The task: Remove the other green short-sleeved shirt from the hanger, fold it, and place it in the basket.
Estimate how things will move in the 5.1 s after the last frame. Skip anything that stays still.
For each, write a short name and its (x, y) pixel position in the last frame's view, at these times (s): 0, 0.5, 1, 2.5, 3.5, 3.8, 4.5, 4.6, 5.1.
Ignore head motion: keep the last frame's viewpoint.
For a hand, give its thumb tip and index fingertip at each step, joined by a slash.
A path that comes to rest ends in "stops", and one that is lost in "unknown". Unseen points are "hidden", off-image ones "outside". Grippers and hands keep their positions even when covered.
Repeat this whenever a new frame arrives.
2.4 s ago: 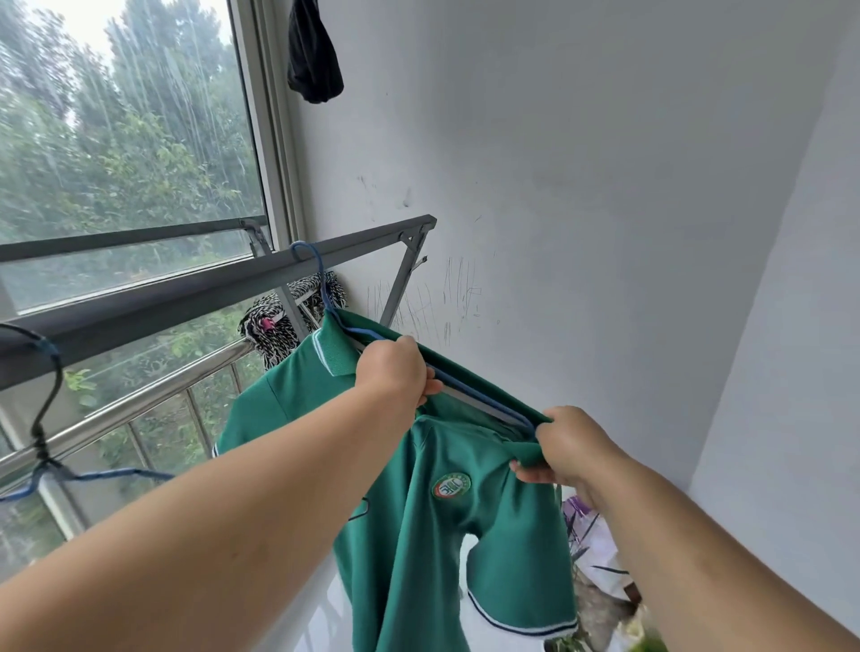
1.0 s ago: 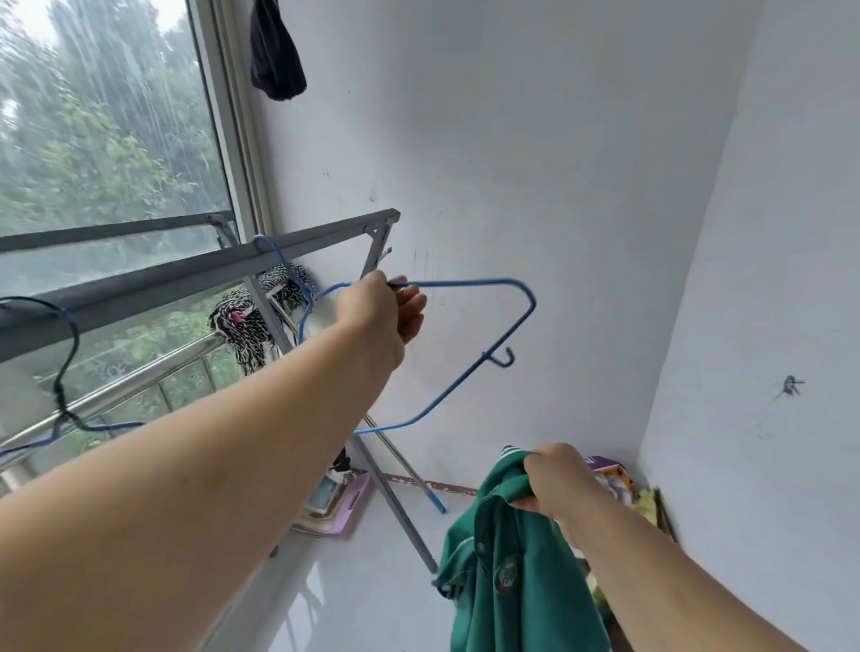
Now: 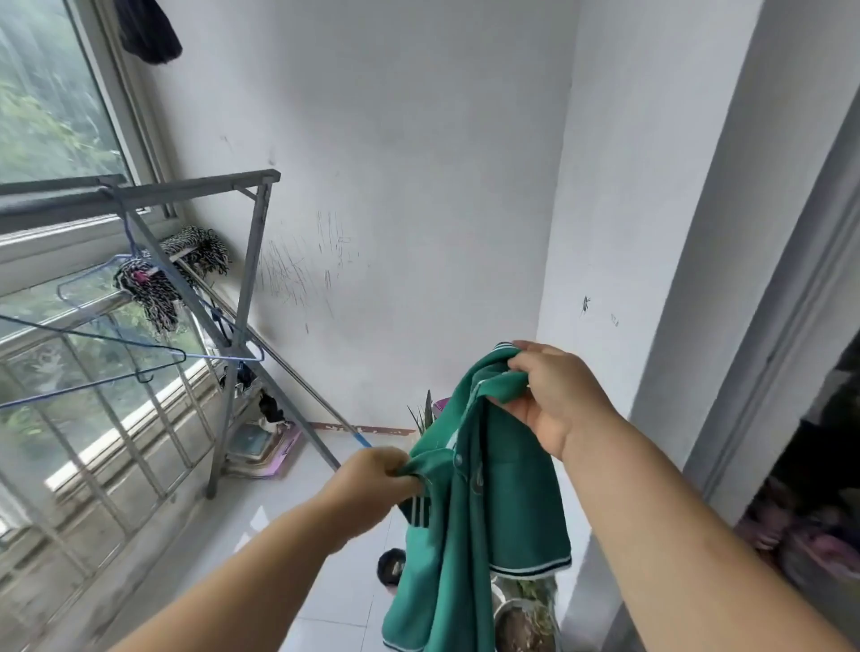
green short-sleeved polo shirt: (468, 511) (467, 611) (369, 612) (386, 631) outside outside (401, 639) (426, 634) (423, 640)
left hand: (421, 485)/(415, 491) (470, 481)/(455, 459) (380, 465)/(389, 475) (415, 502)/(404, 474) (412, 529)/(403, 498) (413, 516)/(415, 503) (410, 524)/(418, 536) (408, 499)/(438, 547) (419, 444)/(455, 497)
right hand: (511, 370)/(497, 346) (504, 439)/(492, 423) (390, 480)/(427, 470) (430, 506)/(419, 498) (415, 524)/(422, 540) (419, 532)/(425, 530) (461, 495)/(467, 491) (465, 494)/(469, 490) (445, 523)/(452, 508)

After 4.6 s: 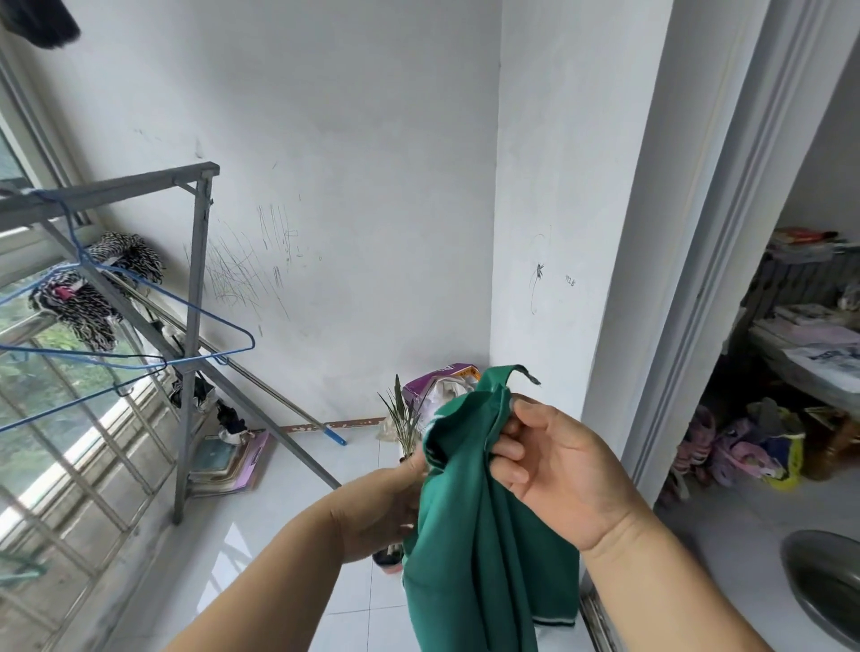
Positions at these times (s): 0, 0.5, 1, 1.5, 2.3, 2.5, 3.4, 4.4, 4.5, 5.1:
green short-sleeved polo shirt: (481, 544) (478, 551) (411, 507) (396, 510) (450, 502) (443, 520) (443, 527) (461, 533) (454, 534) (451, 498)
left hand: (434, 448)/(464, 487) (436, 398)/(475, 439) (422, 370)/(433, 342) (340, 366)/(363, 351) (369, 436)/(382, 416) (374, 405)/(373, 390) (345, 415)/(353, 407) (389, 424)/(388, 410) (407, 403)/(398, 396) (409, 343)/(387, 370)
right hand: (511, 413)/(506, 415) (490, 446)/(487, 438) (512, 440)/(501, 430) (481, 359)/(488, 381) (489, 355)/(487, 355) (501, 409)/(502, 390) (523, 361)/(511, 359) (539, 369)/(531, 370) (526, 365)/(521, 367) (481, 333)/(505, 351)

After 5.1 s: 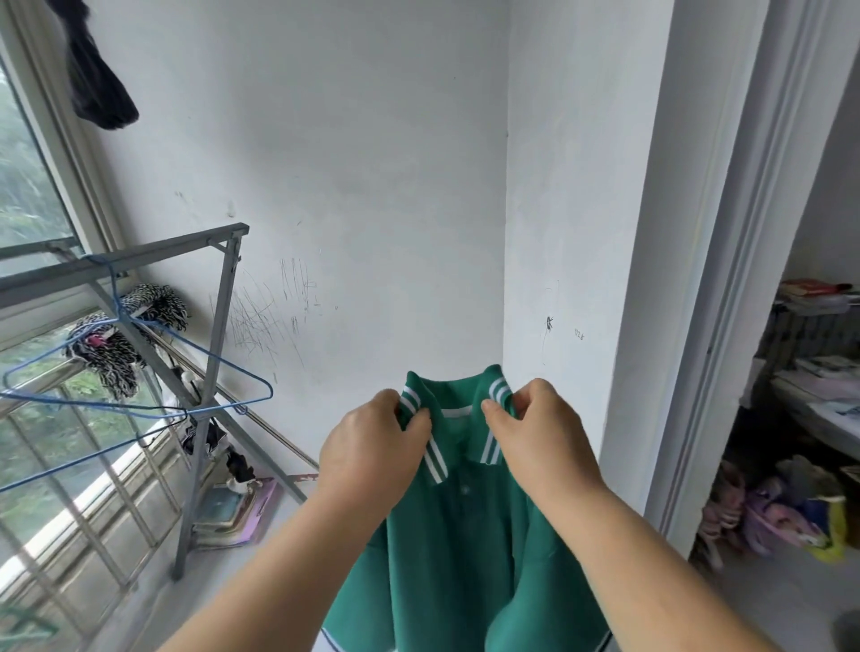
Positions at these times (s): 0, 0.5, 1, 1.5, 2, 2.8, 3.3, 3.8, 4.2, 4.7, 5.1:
green short-sleeved polo shirt: (460, 565) (444, 564) (437, 559) (445, 558) (481, 543) (468, 532) (470, 528) (474, 518) (465, 517) (466, 517) (458, 509)
left hand: (420, 403)/(398, 429) (438, 422)/(421, 453) (422, 415)/(431, 414) (424, 449)/(425, 427) (399, 495)/(401, 486) (357, 455)/(375, 448) (342, 449)/(366, 456) (356, 476)/(377, 469) (365, 459)/(384, 466) (402, 491)/(409, 471) (386, 463)/(396, 441)
right hand: (489, 394)/(512, 412) (443, 413)/(454, 418) (454, 417)/(441, 392) (442, 426)/(432, 400) (472, 394)/(461, 380) (509, 398)/(502, 383) (497, 389)/(492, 372) (513, 390)/(507, 375) (516, 393)/(505, 377) (513, 390)/(499, 378) (517, 399)/(505, 380)

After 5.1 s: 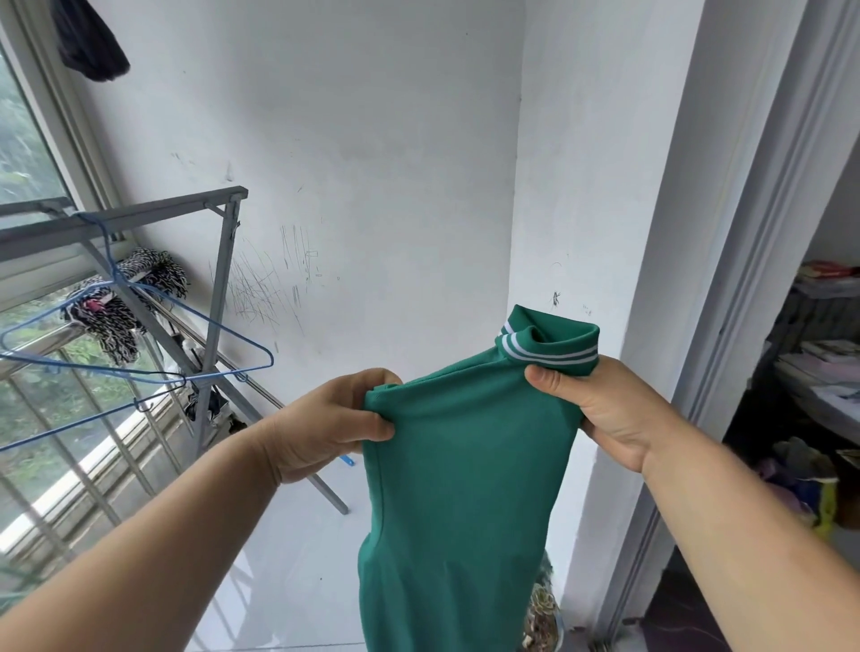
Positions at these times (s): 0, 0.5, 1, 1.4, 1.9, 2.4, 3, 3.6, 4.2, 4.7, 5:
green short-sleeved polo shirt: (464, 484) (477, 546) (494, 615) (499, 618) outside outside outside outside outside outside outside
left hand: (390, 436)/(400, 414) (395, 512)/(407, 489) (411, 586)/(428, 559) (417, 603)/(446, 584) outside outside outside outside outside outside outside/(430, 650)
right hand: (528, 375)/(515, 355) (540, 455)/(516, 418) (548, 536)/(523, 497) (557, 575)/(531, 534) outside outside outside outside outside outside outside

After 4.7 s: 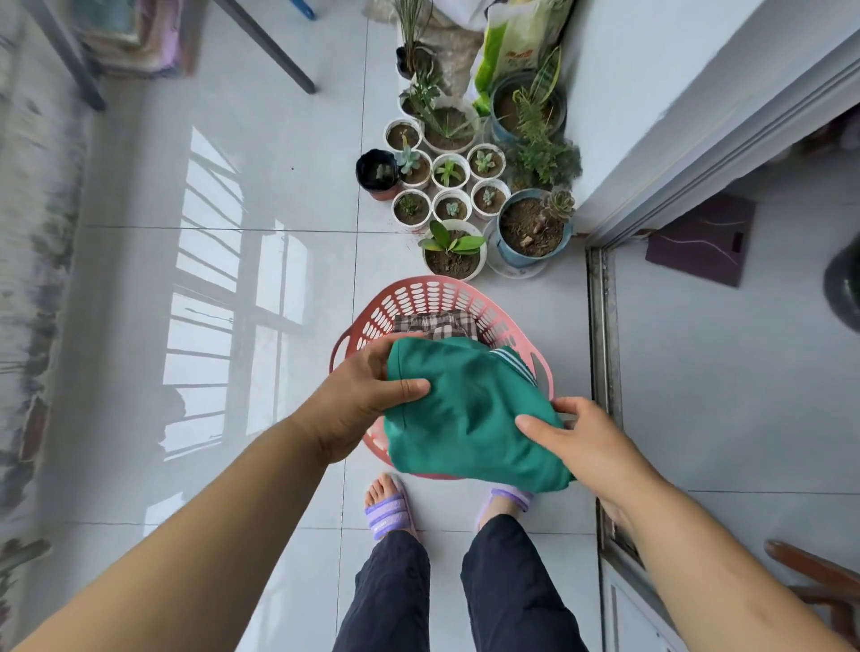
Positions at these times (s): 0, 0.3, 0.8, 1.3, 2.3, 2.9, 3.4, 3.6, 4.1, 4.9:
green short-sleeved polo shirt: (470, 410) (483, 325) hidden hidden hidden hidden (556, 216) (550, 172) (522, 348) (447, 439)
left hand: (430, 388)/(430, 349) (394, 305)/(407, 225) unknown
right hand: (514, 418)/(530, 408) (556, 363)/(545, 325) unknown

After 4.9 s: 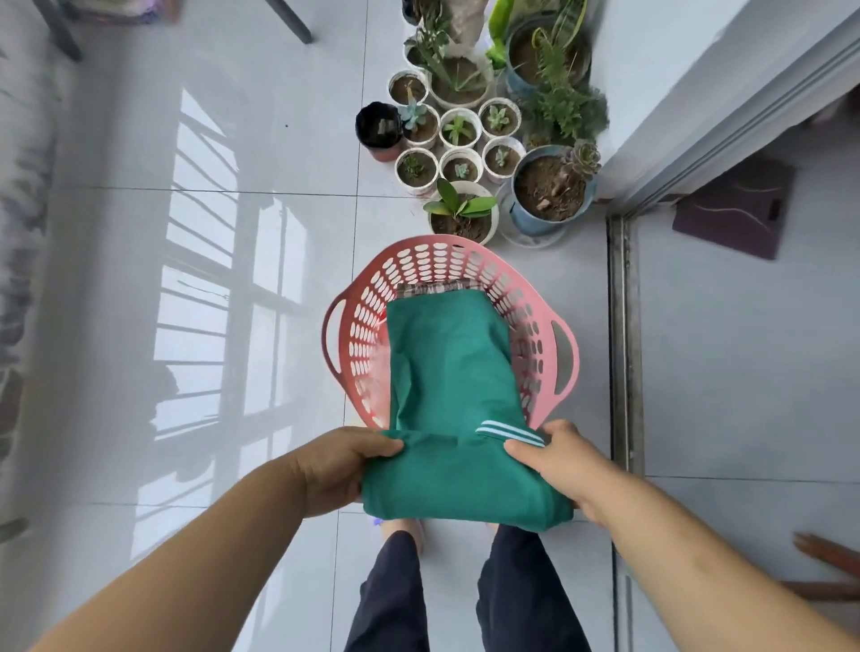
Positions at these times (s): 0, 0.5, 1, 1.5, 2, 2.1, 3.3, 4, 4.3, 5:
green short-sleeved polo shirt: (457, 417) (451, 404) (452, 392) (448, 378) (445, 357) stops
left hand: (406, 452)/(418, 449) (395, 459)/(412, 458) (403, 455)/(419, 414) (401, 399)/(401, 392) (392, 312)/(396, 325) (396, 311)/(386, 312) (397, 352)/(383, 356) (389, 377)/(368, 344) (402, 378)/(403, 336) (401, 426)/(410, 381)
right hand: (501, 440)/(518, 438) (498, 504)/(491, 460) (516, 456)/(512, 452) (498, 383)/(500, 374) (489, 318)/(492, 321) (493, 303)/(492, 311) (495, 333)/(511, 359) (494, 342)/(512, 314) (479, 335)/(483, 303) (494, 398)/(470, 351)

